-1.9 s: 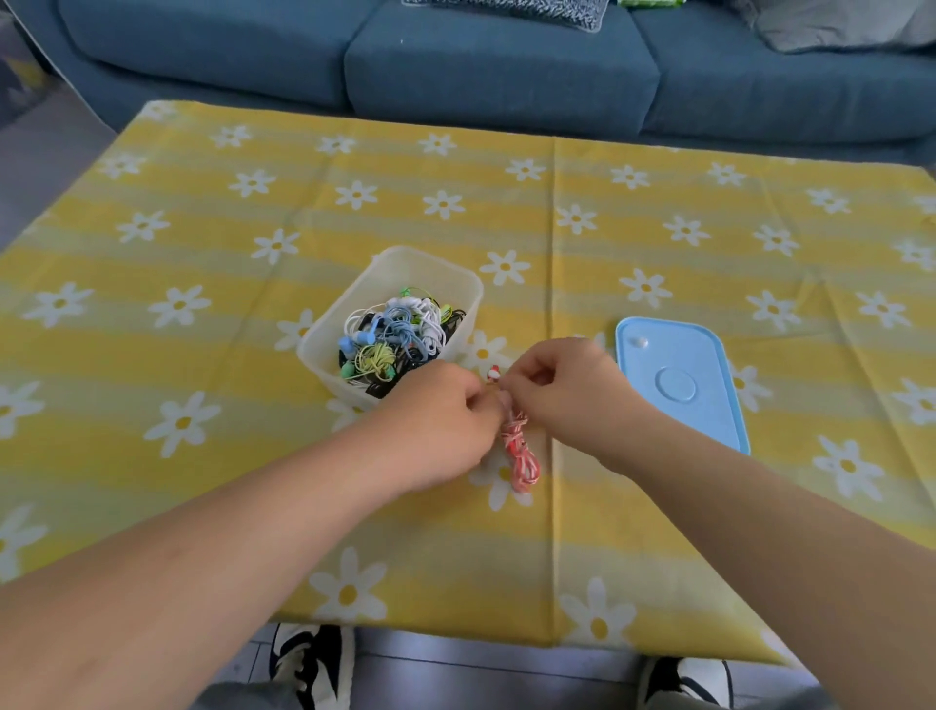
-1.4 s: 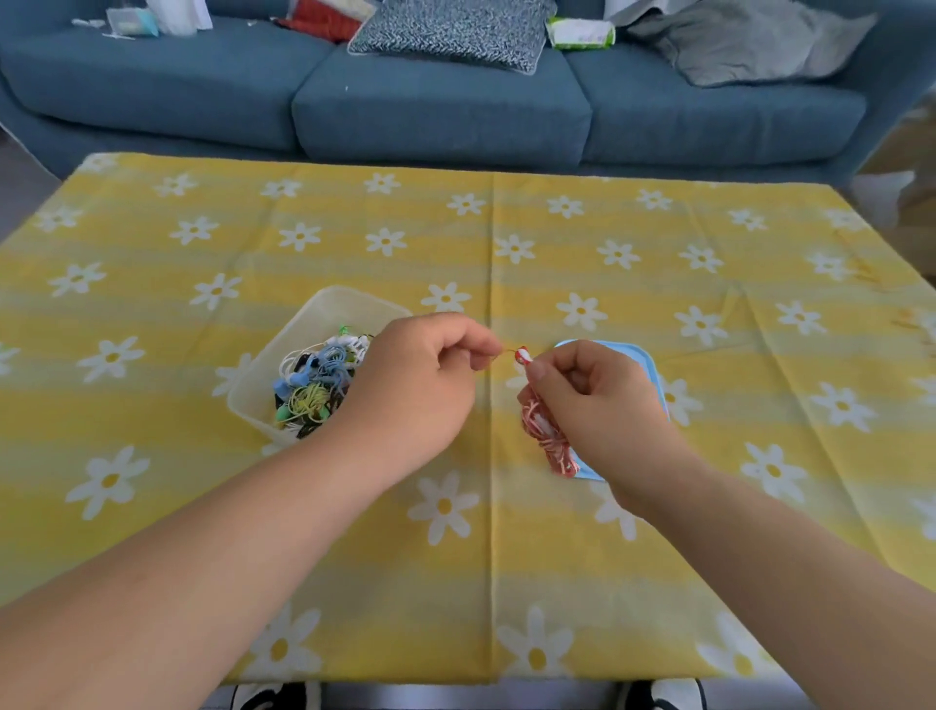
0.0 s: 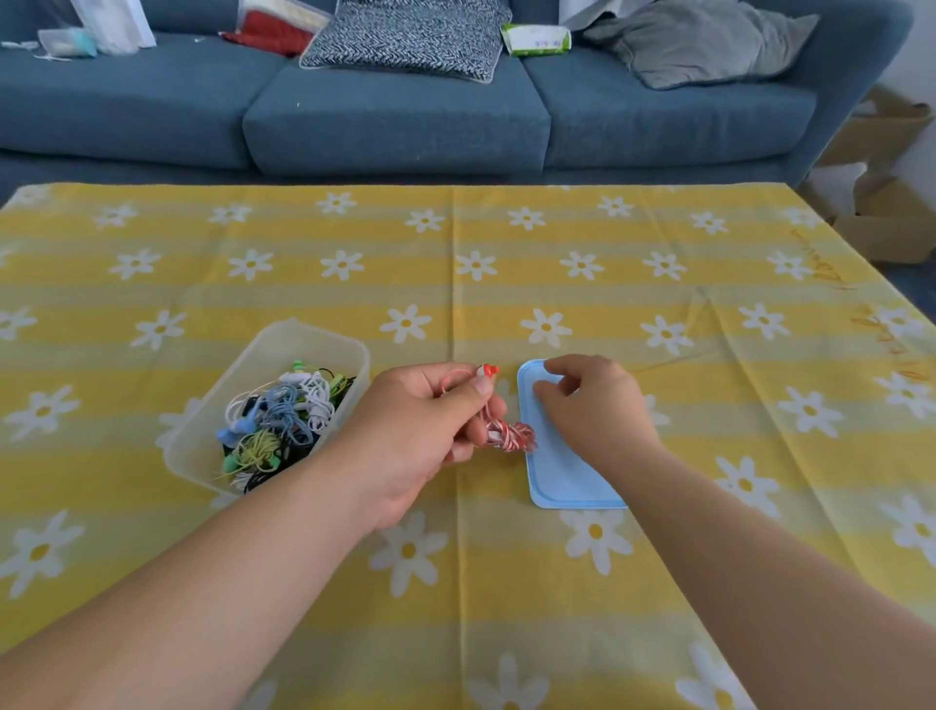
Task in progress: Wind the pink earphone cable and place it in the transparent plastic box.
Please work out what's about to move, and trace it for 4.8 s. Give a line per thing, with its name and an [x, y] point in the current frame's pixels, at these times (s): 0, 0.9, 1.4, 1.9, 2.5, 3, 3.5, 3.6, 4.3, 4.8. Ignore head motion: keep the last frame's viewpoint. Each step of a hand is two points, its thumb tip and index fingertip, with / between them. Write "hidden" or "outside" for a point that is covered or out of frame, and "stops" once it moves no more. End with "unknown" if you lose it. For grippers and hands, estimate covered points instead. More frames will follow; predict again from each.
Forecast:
pink earphone cable: [505, 427] [373, 429] [395, 435] [391, 436] [398, 446] [424, 450] [430, 450] [427, 449] [425, 463] [445, 439]
small white ear tip: hidden [389, 360] [402, 361] [404, 366] [431, 368] [445, 373] [443, 370] [445, 368] [447, 371] [439, 358]
left hand: [485, 384]/[498, 400] [372, 376]/[375, 366] [392, 376]/[386, 375] [393, 382]/[383, 385] [405, 391]/[406, 395] [423, 388]/[421, 389] [425, 385]/[417, 380] [425, 382]/[417, 380] [426, 387]/[419, 383] [422, 376]/[416, 373]
right hand: [547, 381]/[545, 364] [398, 376]/[385, 373] [407, 382]/[400, 375] [414, 387]/[409, 379] [440, 387]/[429, 374] [452, 390]/[443, 390] [441, 383]/[441, 386] [451, 383]/[442, 385] [453, 386]/[457, 382] [450, 371]/[450, 374]

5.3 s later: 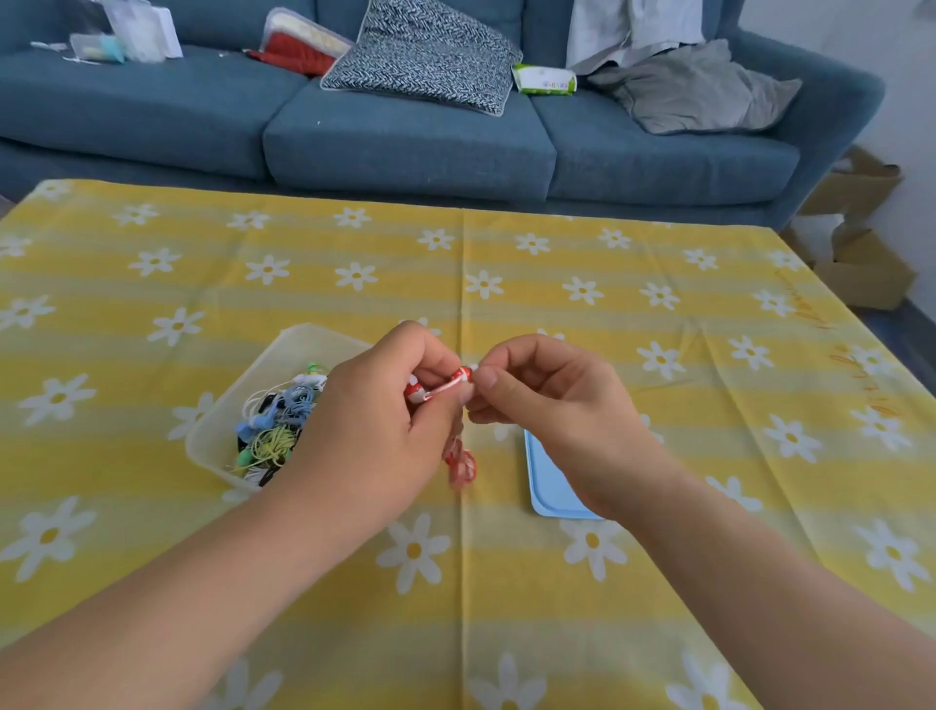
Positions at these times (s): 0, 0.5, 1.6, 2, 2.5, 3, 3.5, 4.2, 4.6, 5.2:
right hand: [483, 376]/[483, 380] [474, 382]/[473, 381] [484, 392]/[475, 391] [482, 390]/[478, 396] [475, 389]/[470, 400] [474, 388]/[469, 401] [478, 390]/[471, 396] [484, 390]/[469, 380] stops

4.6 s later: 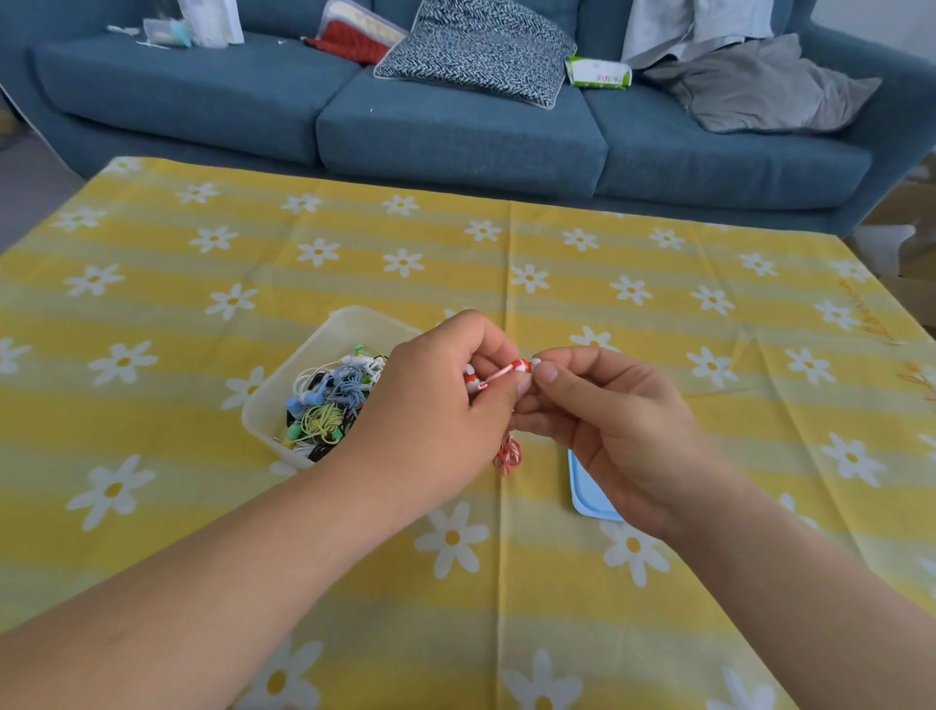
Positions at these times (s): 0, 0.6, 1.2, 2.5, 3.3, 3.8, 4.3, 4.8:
pink earphone cable: [506, 442] [515, 440] [516, 444] [514, 448] [514, 447] [509, 435] [519, 438] [565, 410]
small white ear tip: [535, 363] [538, 362] [539, 365] [535, 363] [532, 362] [521, 356] [531, 344] [540, 332]
left hand: [519, 374]/[518, 371] [518, 373]/[522, 372] [519, 376]/[523, 376] [521, 375]/[516, 374] [515, 371]/[517, 369] [511, 368]/[509, 367] [518, 368]/[542, 326] [549, 348]/[545, 330]
right hand: [543, 376]/[523, 374] [549, 377]/[529, 370] [546, 386]/[531, 384] [540, 382]/[532, 383] [544, 381]/[537, 375] [551, 405]/[519, 364] [554, 438]/[521, 354] [537, 437]/[532, 413]

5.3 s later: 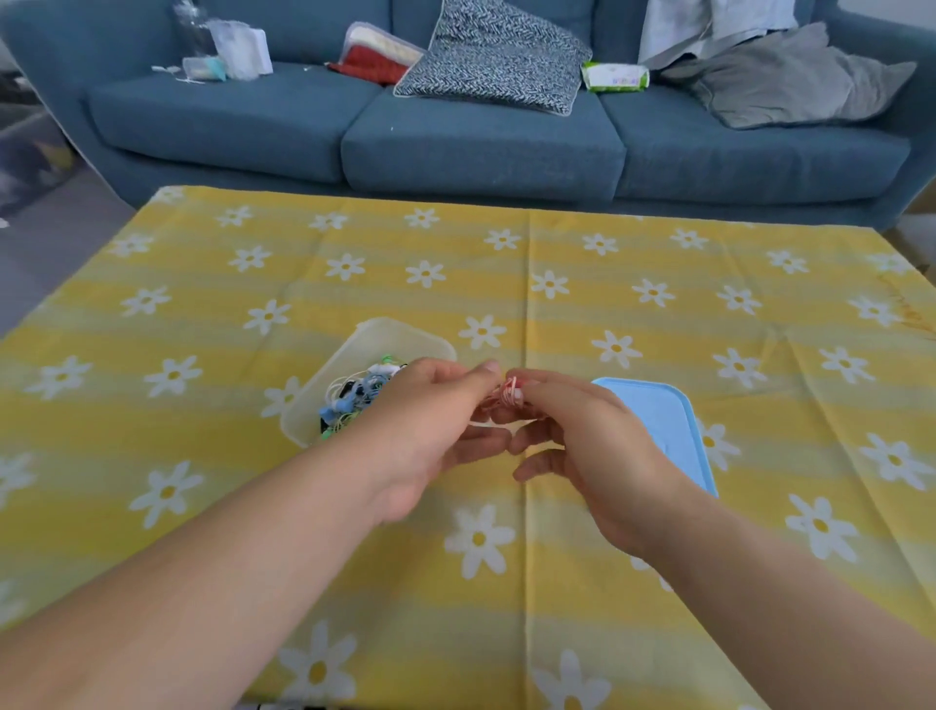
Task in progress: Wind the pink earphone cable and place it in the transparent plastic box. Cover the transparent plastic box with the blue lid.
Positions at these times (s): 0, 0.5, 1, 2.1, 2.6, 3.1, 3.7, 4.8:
pink earphone cable: [507, 394] [358, 350] [408, 339] hidden [534, 388] [534, 396] [533, 406] hidden
transparent plastic box: [358, 384] [358, 406] [395, 439] [491, 451] stops
blue lid: [655, 436] [655, 436] [655, 436] [655, 436] [655, 436] [637, 447] [619, 415] [481, 423]
left hand: [497, 365]/[488, 381] [362, 342]/[341, 325] [423, 335]/[422, 324] [524, 408]/[547, 399] [509, 416]/[519, 425] [533, 388]/[540, 403] [512, 400]/[524, 409] [424, 396]/[424, 406]
right hand: [520, 393]/[489, 391] [392, 381]/[427, 396] [447, 416]/[474, 450] [580, 429]/[577, 453] [665, 426]/[669, 416] [703, 455]/[705, 459] [657, 397]/[640, 390] [517, 420]/[536, 384]

